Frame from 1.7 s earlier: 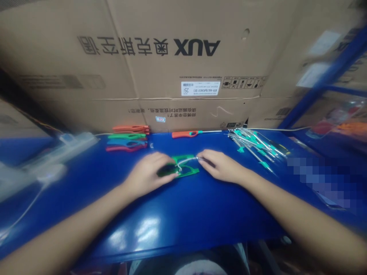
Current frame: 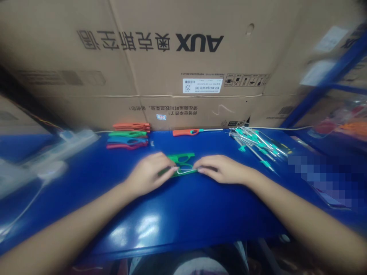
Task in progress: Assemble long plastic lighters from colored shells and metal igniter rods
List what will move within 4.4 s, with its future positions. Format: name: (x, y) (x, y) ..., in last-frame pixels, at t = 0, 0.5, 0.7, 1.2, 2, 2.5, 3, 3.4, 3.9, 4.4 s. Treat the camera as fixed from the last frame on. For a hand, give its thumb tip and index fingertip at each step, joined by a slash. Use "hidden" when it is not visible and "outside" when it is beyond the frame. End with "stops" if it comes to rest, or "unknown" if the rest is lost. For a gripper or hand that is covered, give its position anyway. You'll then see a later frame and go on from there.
green lighter shell half: (179, 170) (178, 170) (178, 170) (178, 170) (179, 171) (179, 172) (180, 172) (180, 173) (183, 178) (183, 178)
metal igniter rod with teal collar: (201, 170) (201, 170) (201, 170) (199, 168) (200, 169) (202, 171) (203, 171) (203, 172) (205, 178) (205, 179)
left hand: (175, 170)/(176, 169) (176, 171)/(178, 171) (176, 171)/(177, 171) (175, 172)/(178, 171) (175, 171)/(178, 170) (175, 171)/(178, 170) (176, 172)/(179, 170) (176, 172)/(180, 169) (180, 176)/(184, 174) (181, 176)/(185, 174)
right hand: (200, 172)/(192, 171) (201, 170)/(195, 171) (201, 170)/(196, 174) (199, 170)/(193, 168) (199, 171)/(199, 168) (203, 170)/(199, 171) (204, 172)/(203, 172) (202, 174)/(202, 175) (205, 178)/(206, 180) (200, 177)/(206, 178)

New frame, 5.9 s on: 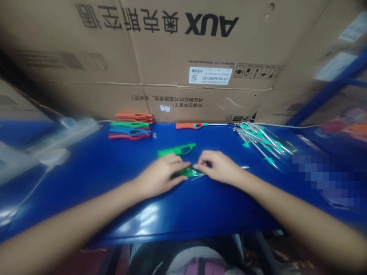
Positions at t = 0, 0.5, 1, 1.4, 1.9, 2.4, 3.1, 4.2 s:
metal igniter rod with teal collar: (225, 170) (224, 168) (218, 169) (216, 168) (214, 167) (215, 170) (214, 169) (220, 169)
left hand: (186, 177)/(193, 165) (188, 177)/(193, 167) (185, 175)/(194, 167) (184, 174)/(193, 167) (183, 173)/(192, 166) (185, 174)/(195, 168) (184, 175)/(193, 168) (185, 179)/(194, 175)
right hand: (196, 166)/(202, 170) (195, 167)/(200, 172) (213, 166)/(215, 167) (213, 170)/(213, 170) (212, 169)/(214, 169) (211, 171)/(215, 172) (209, 170)/(217, 169) (216, 151)/(219, 152)

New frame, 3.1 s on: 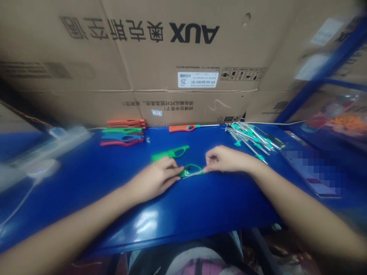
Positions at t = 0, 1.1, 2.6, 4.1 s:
small teal plastic trigger: hidden hidden (206, 154) (189, 172)
right hand: (202, 171)/(211, 169) (210, 152)/(213, 152) (206, 153)/(210, 156) (195, 172)/(197, 175)

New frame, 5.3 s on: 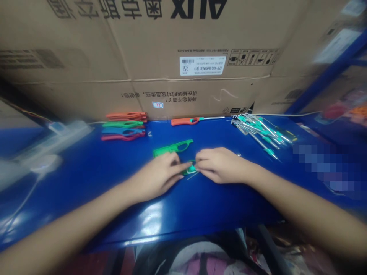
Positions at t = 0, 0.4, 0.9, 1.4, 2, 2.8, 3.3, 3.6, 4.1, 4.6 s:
left hand: (181, 175)/(192, 165) (181, 176)/(193, 165) (182, 176)/(193, 167) (182, 176)/(194, 168) (181, 176)/(191, 175) (180, 175)/(189, 173) (180, 176)/(189, 172) (181, 175)/(190, 173) (182, 175)/(192, 172) (181, 175)/(194, 172)
right hand: (200, 169)/(200, 172) (205, 172)/(199, 170) (205, 169)/(202, 168) (206, 168)/(208, 165) (203, 171)/(212, 169) (200, 171)/(200, 172) (198, 170)/(202, 171) (201, 170)/(200, 171) stops

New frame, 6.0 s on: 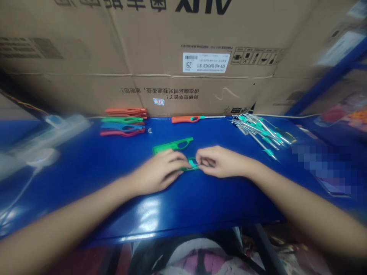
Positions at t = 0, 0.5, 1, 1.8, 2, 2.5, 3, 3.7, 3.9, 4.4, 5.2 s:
clear lighter gas tank: hidden hidden hidden hidden hidden (244, 125) (181, 153) (179, 159) (180, 159) (181, 160) (178, 164)
left hand: (182, 172)/(193, 169) (181, 172)/(196, 171) (180, 173)/(189, 169) (177, 172)/(184, 172) (177, 172)/(184, 170) (178, 172)/(185, 168) (185, 161)/(189, 152) (184, 165)/(183, 157) (184, 165)/(182, 159) (184, 165)/(184, 159) (185, 169)/(187, 163)
right hand: (205, 168)/(202, 168) (201, 167)/(199, 169) (200, 165)/(198, 167) (242, 132)/(242, 132) (239, 136)/(239, 136) (242, 132)/(244, 134) (190, 159)/(189, 157) (196, 167)/(195, 166) (195, 168)/(193, 164) (194, 169)/(190, 167) (191, 164)/(190, 166)

